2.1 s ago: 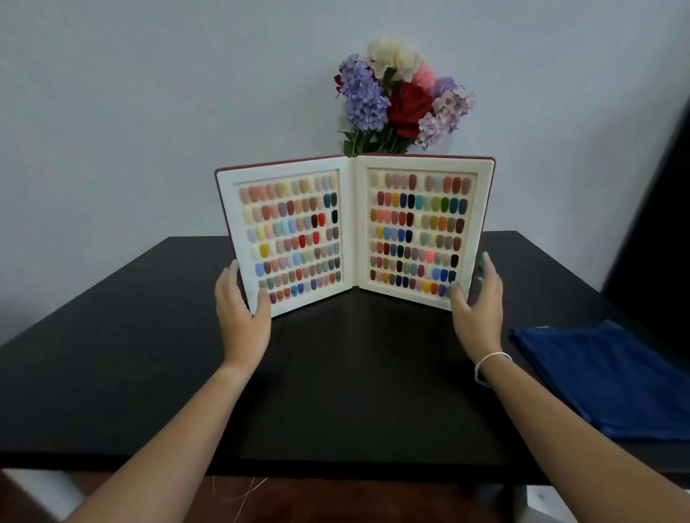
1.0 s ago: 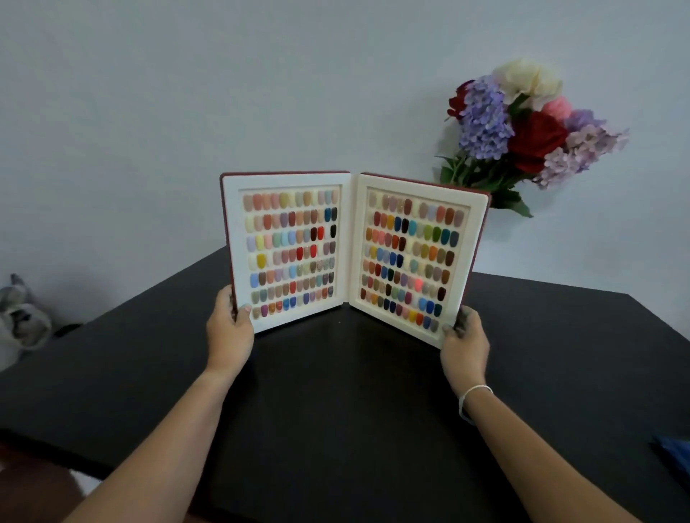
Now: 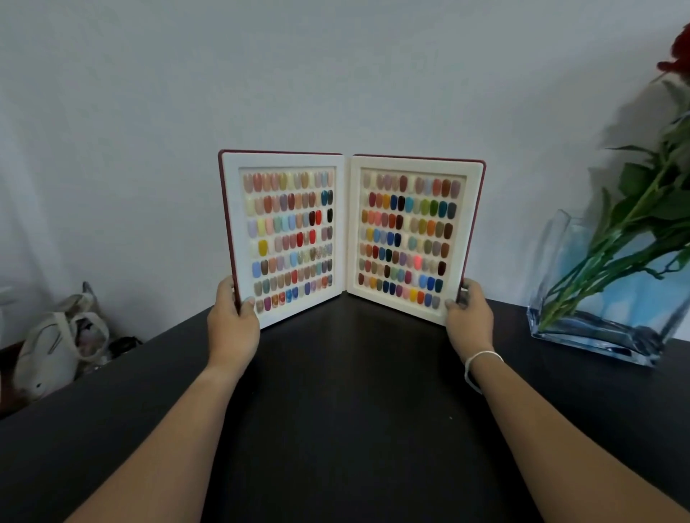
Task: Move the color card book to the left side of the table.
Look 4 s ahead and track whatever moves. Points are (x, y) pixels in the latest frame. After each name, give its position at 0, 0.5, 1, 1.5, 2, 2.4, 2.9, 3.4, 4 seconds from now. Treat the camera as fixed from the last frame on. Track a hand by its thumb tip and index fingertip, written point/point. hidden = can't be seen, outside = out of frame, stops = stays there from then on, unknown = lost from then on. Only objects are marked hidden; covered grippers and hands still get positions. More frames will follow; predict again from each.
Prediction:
left hand: (250, 299)/(242, 273) (249, 295)/(241, 266) (248, 299)/(240, 268) (244, 300)/(230, 271) (240, 299)/(226, 270) (240, 300)/(227, 271) (240, 298)/(225, 270) (228, 306)/(209, 273) (319, 361)/(304, 315)
right hand: (449, 300)/(455, 278) (449, 295)/(457, 273) (442, 299)/(449, 276) (443, 299)/(448, 279) (444, 298)/(451, 278) (443, 298)/(450, 278) (445, 299)/(455, 274) (474, 322)/(486, 291) (642, 410)/(657, 364)

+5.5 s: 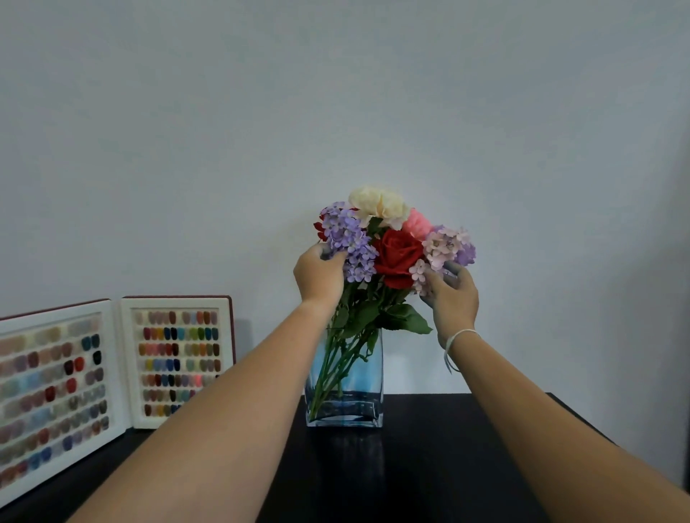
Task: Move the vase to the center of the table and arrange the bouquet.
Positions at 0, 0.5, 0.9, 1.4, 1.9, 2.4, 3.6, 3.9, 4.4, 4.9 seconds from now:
bouquet of mixed flowers: (386, 259) (342, 255) (340, 256) (341, 261) (336, 260) (333, 260) (340, 262) stops
left hand: (344, 248)/(345, 258) (263, 259)/(265, 265) (243, 276)/(245, 275) (244, 285)/(243, 281) (257, 293)/(254, 291) (256, 292)/(254, 289) (312, 324)/(325, 319) (294, 310)/(309, 309) (296, 313)/(308, 309) (312, 337)/(329, 318)
right hand: (427, 268)/(440, 261) (393, 251)/(395, 240) (427, 260)/(435, 251) (440, 276)/(452, 263) (388, 274)/(395, 242) (390, 272)/(398, 239) (420, 296)/(424, 279) (397, 313)/(403, 297) (395, 337)/(389, 333) (406, 343)/(398, 321)

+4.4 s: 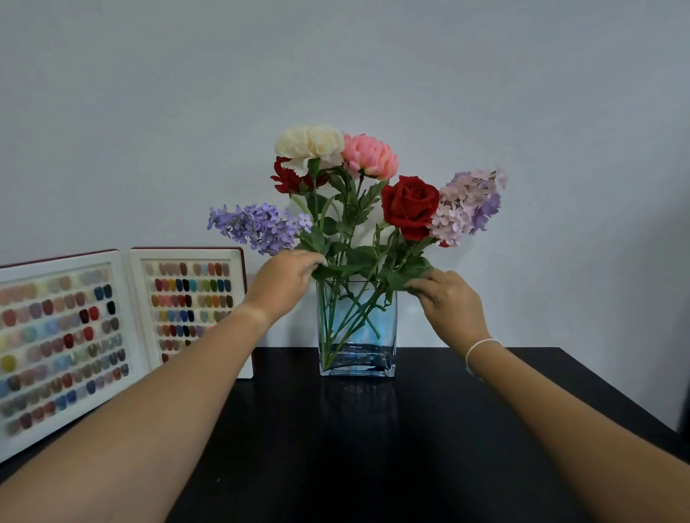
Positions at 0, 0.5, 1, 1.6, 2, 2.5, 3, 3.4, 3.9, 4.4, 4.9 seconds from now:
left hand: (312, 264)/(324, 260) (329, 288)/(345, 269) (346, 291)/(356, 281) (343, 281)/(354, 274) (338, 276)/(352, 271) (341, 280)/(354, 274) (342, 293)/(351, 277) (319, 308)/(322, 290) (295, 355)/(292, 341) (317, 346)/(334, 342) (307, 348)/(325, 343)
right hand: (413, 290)/(407, 286) (425, 295)/(417, 273) (437, 299)/(428, 279) (437, 285)/(436, 273) (451, 254)/(445, 251) (455, 269)/(448, 267) (468, 283)/(460, 271) (449, 317)/(444, 302) (418, 359)/(419, 341) (400, 346)/(396, 337) (408, 344)/(395, 340)

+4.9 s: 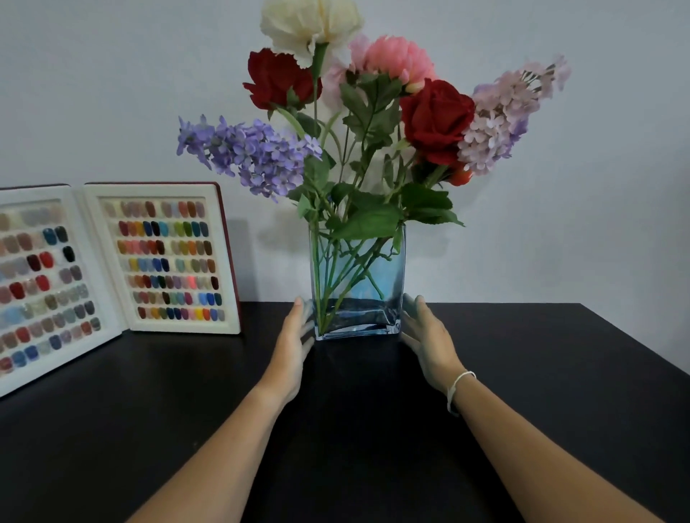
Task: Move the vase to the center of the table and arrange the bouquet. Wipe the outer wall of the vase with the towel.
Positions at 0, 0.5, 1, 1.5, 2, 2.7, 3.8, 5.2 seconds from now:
rectangular glass vase: (358, 280) (366, 299) (373, 306) stops
bouquet of mixed flowers: (364, 124) (378, 126) (389, 123) (392, 175) stops
dark blue towel: hidden hidden outside outside outside outside (579, 506) (399, 324)
left hand: (299, 300)/(320, 296) (314, 327)/(330, 319) (319, 340)/(335, 332) (325, 390)/(332, 367) (487, 519)/(478, 463) outside (564, 509)/(570, 498) (352, 334)/(325, 292)
right hand: (415, 297)/(401, 293) (442, 304)/(414, 303) (446, 320)/(428, 311) (480, 387)/(454, 362) outside/(680, 437) outside outside (433, 280)/(430, 271)

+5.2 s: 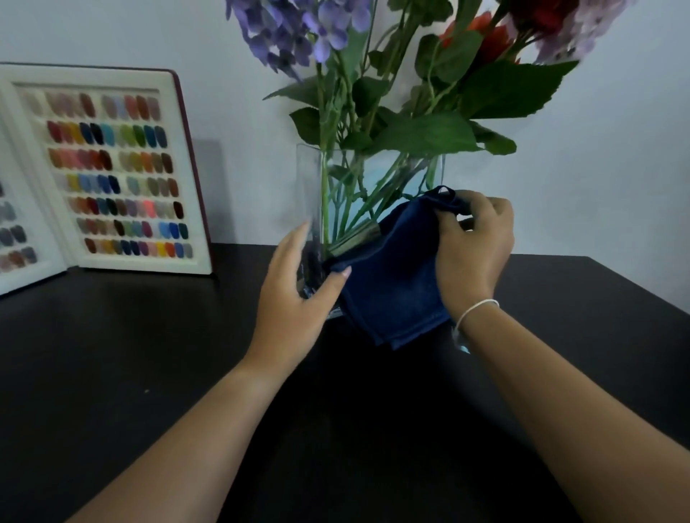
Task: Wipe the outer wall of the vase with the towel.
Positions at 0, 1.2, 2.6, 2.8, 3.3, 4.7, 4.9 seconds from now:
rectangular glass vase: (364, 221) (363, 228) (355, 230) (355, 231) (354, 227) (363, 229) (364, 229)
dark blue towel: (394, 272) (409, 248) (386, 225) (375, 219) (357, 248) (422, 277) (415, 277)
left hand: (345, 265)/(312, 215) (294, 243)/(316, 220) (287, 238)/(322, 225) (283, 236)/(321, 225) (277, 240)/(322, 228) (285, 241)/(322, 229) (285, 242)/(321, 229)
right hand: (444, 206)/(442, 194) (405, 215)/(439, 164) (384, 226)/(366, 175) (369, 229)/(358, 173) (364, 256)/(348, 220) (438, 260)/(415, 233) (432, 267)/(409, 247)

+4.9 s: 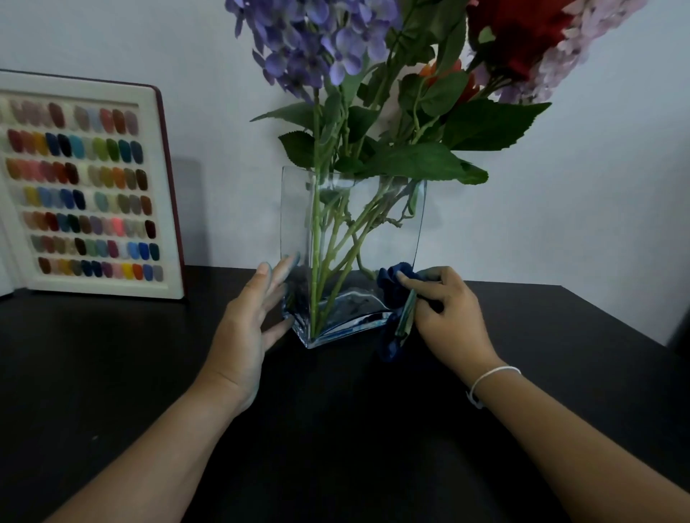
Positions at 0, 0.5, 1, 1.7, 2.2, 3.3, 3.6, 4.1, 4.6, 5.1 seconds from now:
dark blue towel: (399, 304) (398, 293) (411, 255) (416, 331) (403, 336) (388, 331) (408, 323) (356, 347) (413, 319) (358, 349)
right hand: (418, 294)/(394, 273) (395, 301)/(393, 262) (426, 225)/(421, 192) (389, 329)/(382, 297) (392, 323)/(373, 308) (381, 326)/(372, 309) (401, 318)/(394, 303) (343, 338)/(333, 322) (411, 311)/(404, 301) (346, 337)/(337, 323)

